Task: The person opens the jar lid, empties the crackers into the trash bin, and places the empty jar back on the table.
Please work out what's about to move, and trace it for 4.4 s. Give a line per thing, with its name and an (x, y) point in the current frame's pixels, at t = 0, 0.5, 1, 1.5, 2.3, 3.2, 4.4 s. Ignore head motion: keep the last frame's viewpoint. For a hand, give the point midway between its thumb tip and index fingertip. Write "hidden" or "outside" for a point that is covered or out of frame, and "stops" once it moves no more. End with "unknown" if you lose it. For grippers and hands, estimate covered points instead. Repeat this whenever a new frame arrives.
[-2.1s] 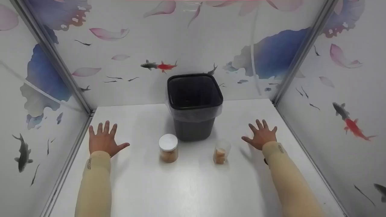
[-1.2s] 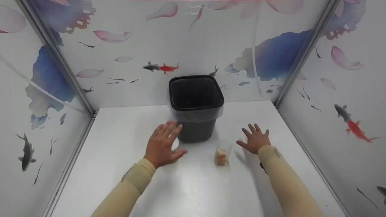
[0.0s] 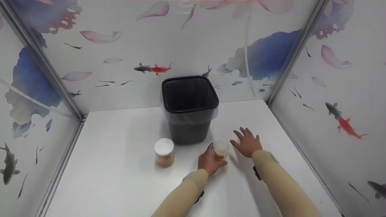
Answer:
right hand: (235, 136) (223, 142) (219, 145) stops

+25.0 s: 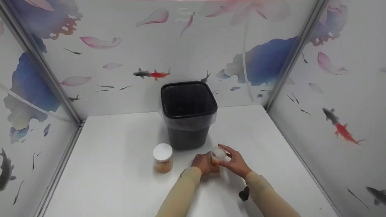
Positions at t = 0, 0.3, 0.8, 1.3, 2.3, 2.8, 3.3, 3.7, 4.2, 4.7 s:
translucent jar lid: (218, 153) (218, 153) (219, 153) (219, 153) (218, 153) (219, 153) (219, 153) (218, 153) (219, 153) (226, 145)
right hand: (219, 154) (219, 154) (220, 154) (220, 154) (219, 153) (219, 153) (219, 153) (219, 153) (220, 152) (226, 145)

